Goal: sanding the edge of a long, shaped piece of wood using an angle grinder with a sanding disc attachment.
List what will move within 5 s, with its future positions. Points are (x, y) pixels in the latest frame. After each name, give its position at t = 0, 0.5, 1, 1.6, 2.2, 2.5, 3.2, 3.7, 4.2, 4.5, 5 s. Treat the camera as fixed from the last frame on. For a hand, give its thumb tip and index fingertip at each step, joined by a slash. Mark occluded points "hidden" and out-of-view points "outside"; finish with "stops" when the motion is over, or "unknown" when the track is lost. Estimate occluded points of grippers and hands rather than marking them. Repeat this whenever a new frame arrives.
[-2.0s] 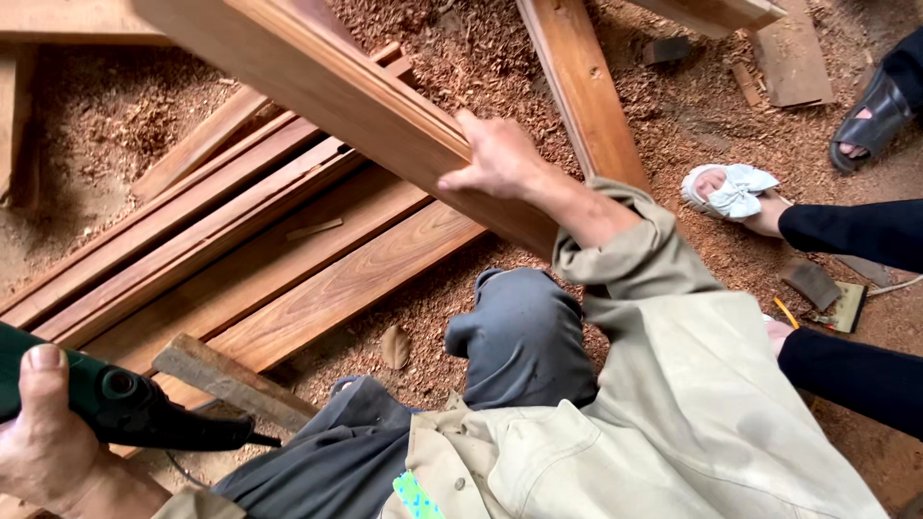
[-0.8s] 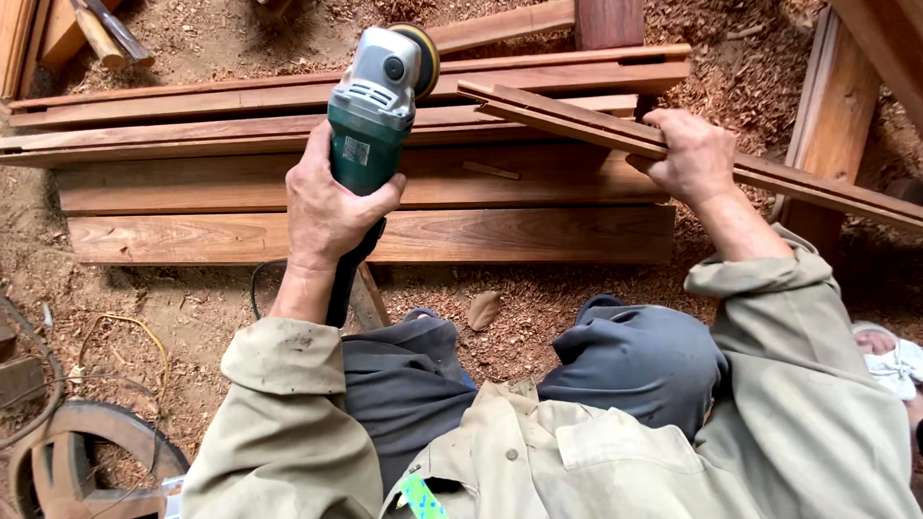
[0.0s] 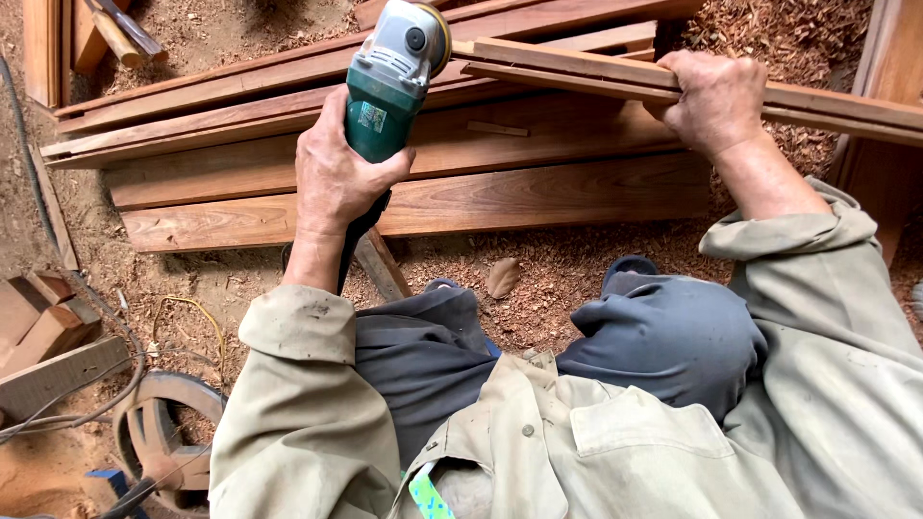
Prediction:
green angle grinder: (379, 120) (389, 110) (392, 110) (393, 110) (395, 109) (397, 110) (397, 102) (399, 99) (400, 101) (390, 101) (402, 103)
left hand: (406, 151)/(364, 102) (413, 146)/(379, 85) (414, 145)/(384, 87) (415, 144)/(385, 83) (416, 144)/(388, 85) (417, 143)/(388, 83) (420, 139)/(385, 78) (422, 137)/(386, 84) (422, 139)/(384, 79) (414, 138)/(375, 84) (420, 141)/(386, 84)

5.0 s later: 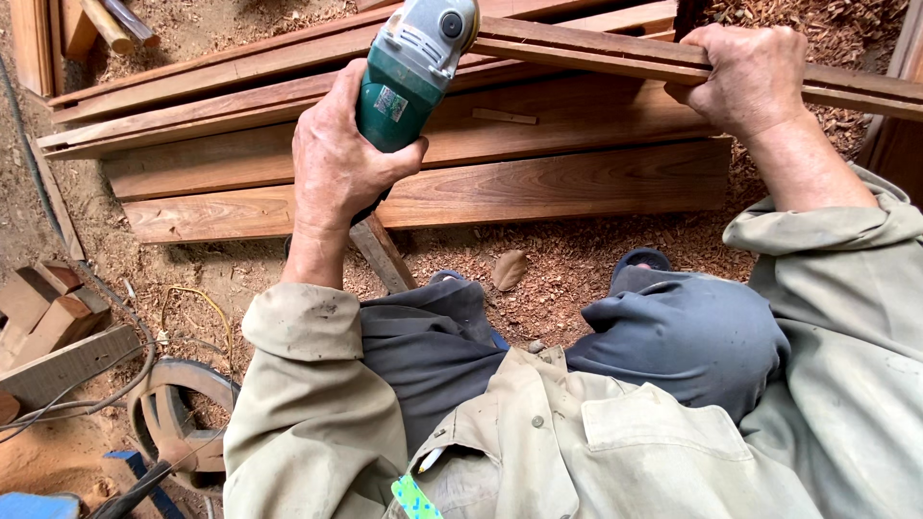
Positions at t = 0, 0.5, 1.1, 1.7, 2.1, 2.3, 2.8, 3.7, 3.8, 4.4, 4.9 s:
green angle grinder: (399, 101) (404, 101) (402, 98) (396, 99) (398, 102) (400, 102) (364, 103) (371, 107) (378, 111) (378, 108) (358, 110)
left hand: (419, 141)/(382, 80) (421, 144)/(381, 87) (422, 144)/(381, 82) (417, 140)/(376, 86) (418, 145)/(377, 88) (420, 144)/(379, 88) (396, 138)/(348, 90) (402, 143)/(356, 95) (405, 148)/(365, 103) (404, 147)/(361, 93) (392, 145)/(344, 105)

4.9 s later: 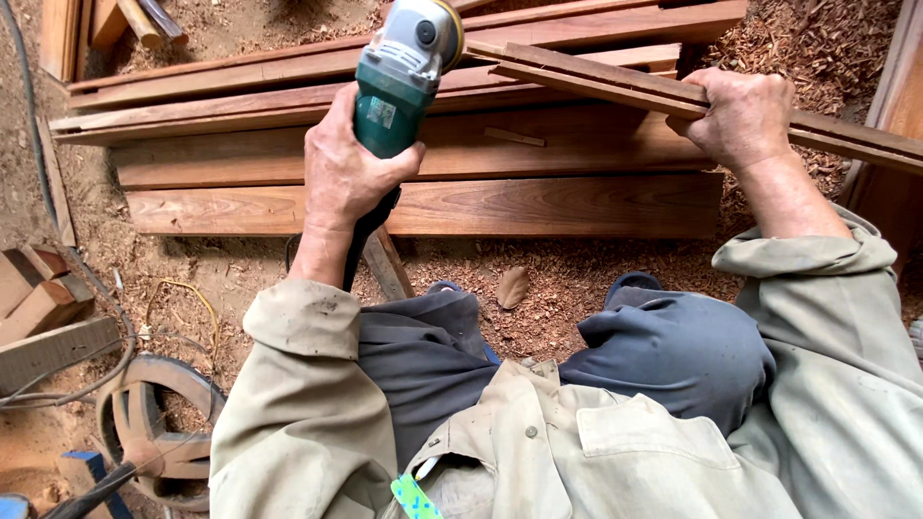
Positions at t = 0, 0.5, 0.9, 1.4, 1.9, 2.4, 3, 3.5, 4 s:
green angle grinder: (389, 110) (422, 111) (400, 108) (421, 111) (352, 112) (397, 121) (423, 116) (416, 118) (406, 110)
long grooved wooden plank: (724, 107) (724, 108) (723, 109) (724, 103) (714, 116) (704, 119) (719, 123) (721, 120) (719, 115)
left hand: (418, 145)/(377, 104) (441, 150)/(404, 95) (427, 143)/(387, 90) (440, 149)/(404, 97) (384, 140)/(338, 112) (422, 161)/(382, 120) (440, 159)/(406, 96) (435, 159)/(398, 100) (428, 150)/(390, 99)
right hand: (675, 106)/(682, 81) (673, 104)/(682, 84) (676, 102)/(683, 84) (676, 104)/(685, 81) (688, 120)/(677, 96) (694, 130)/(676, 98) (693, 133)/(675, 95) (692, 127)/(674, 89) (691, 125)/(676, 87)

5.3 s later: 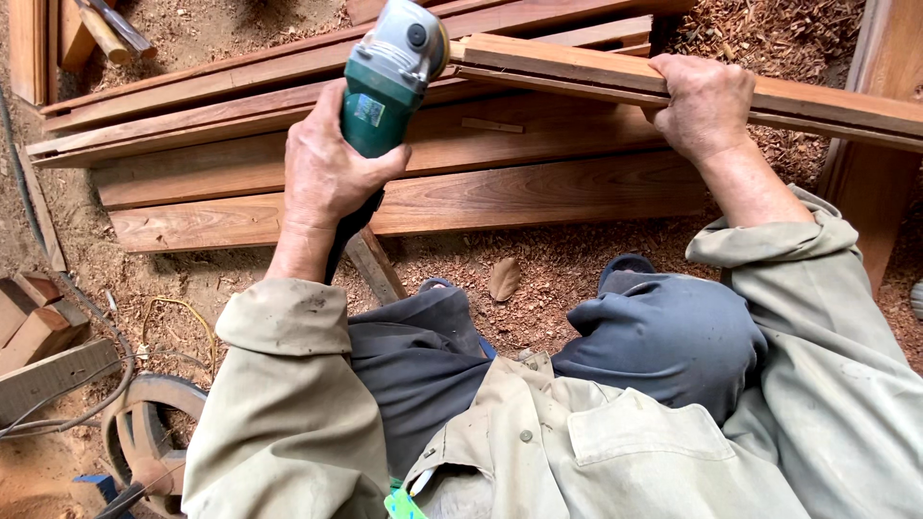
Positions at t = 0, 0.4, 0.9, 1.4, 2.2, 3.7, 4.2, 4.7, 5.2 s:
green angle grinder: (376, 111) (390, 105) (382, 108) (348, 108) (380, 99) (361, 106) (389, 105) stops
long grooved wooden plank: (698, 89) (701, 86) (702, 90) (699, 84) (709, 75) stops
left hand: (401, 147)/(364, 96) (412, 144)/(371, 86) (407, 144)/(366, 90) (378, 140)/(340, 108) (398, 134)/(365, 72) (385, 136)/(338, 70) (401, 141)/(361, 67) (397, 140)/(363, 63) (394, 139)/(358, 62)
right hand: (675, 101)/(655, 75) (674, 101)/(656, 72) (654, 88)/(651, 67) (657, 85)/(652, 67) (655, 90)/(665, 50) (655, 93)/(675, 67) (656, 94)/(668, 61) (657, 94)/(667, 63) (657, 93)/(677, 65)

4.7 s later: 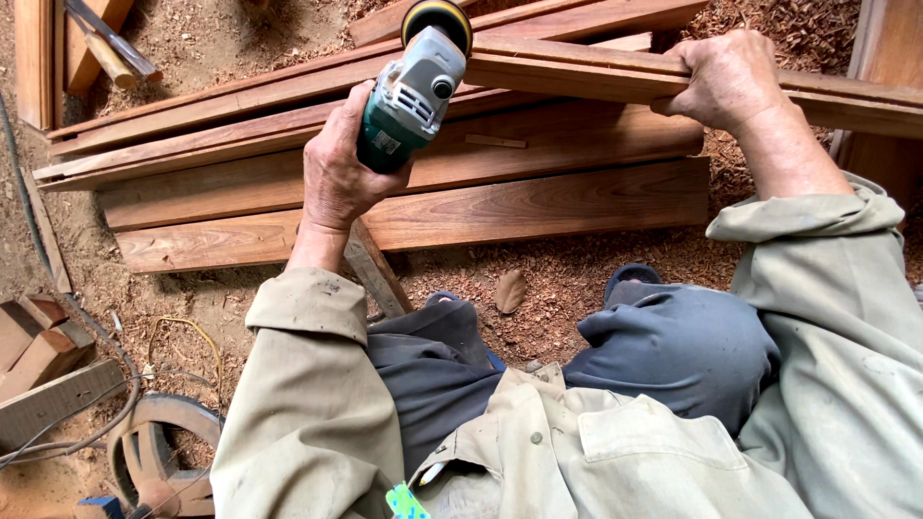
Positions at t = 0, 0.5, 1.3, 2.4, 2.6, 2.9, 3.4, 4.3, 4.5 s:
green angle grinder: (398, 124) (395, 122) (365, 131) (356, 142) (364, 146) (364, 147) (386, 157) (356, 141) (382, 139)
long grooved wooden plank: (711, 88) (708, 86) (709, 85) (678, 112) (676, 114) (676, 114) (676, 111) (694, 103) (698, 99)
left hand: (406, 157)/(373, 84) (403, 155)/(368, 83) (389, 160)/(342, 99) (384, 180)/(342, 141) (390, 182)/(348, 141) (391, 186)/(353, 143) (409, 193)/(369, 142) (388, 168)/(340, 132) (409, 173)/(368, 120)
right hand: (659, 103)/(669, 73) (659, 103)/(678, 75) (659, 102)/(666, 65) (674, 129)/(649, 99) (671, 127)/(650, 100) (662, 127)/(650, 100) (665, 125)/(647, 92) (662, 110)/(645, 78) (656, 112)/(647, 70)

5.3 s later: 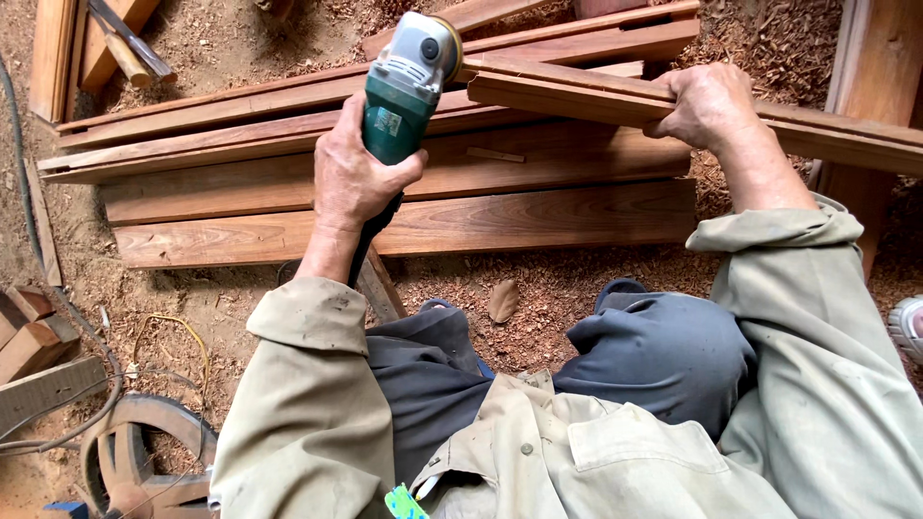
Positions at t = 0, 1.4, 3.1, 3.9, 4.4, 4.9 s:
green angle grinder: (395, 120) (362, 121) hidden hidden (279, 134) (285, 151)
long grooved wooden plank: (702, 114) (711, 109) (740, 111) (732, 141) (805, 111) (873, 23)
left hand: (421, 153)/(381, 107) (395, 153)/(354, 119) unknown
right hand: (648, 132)/(654, 103) (669, 117)/(689, 90) (744, 117)/(744, 90) (804, 134)/(792, 153) (857, 106)/(862, 110) outside

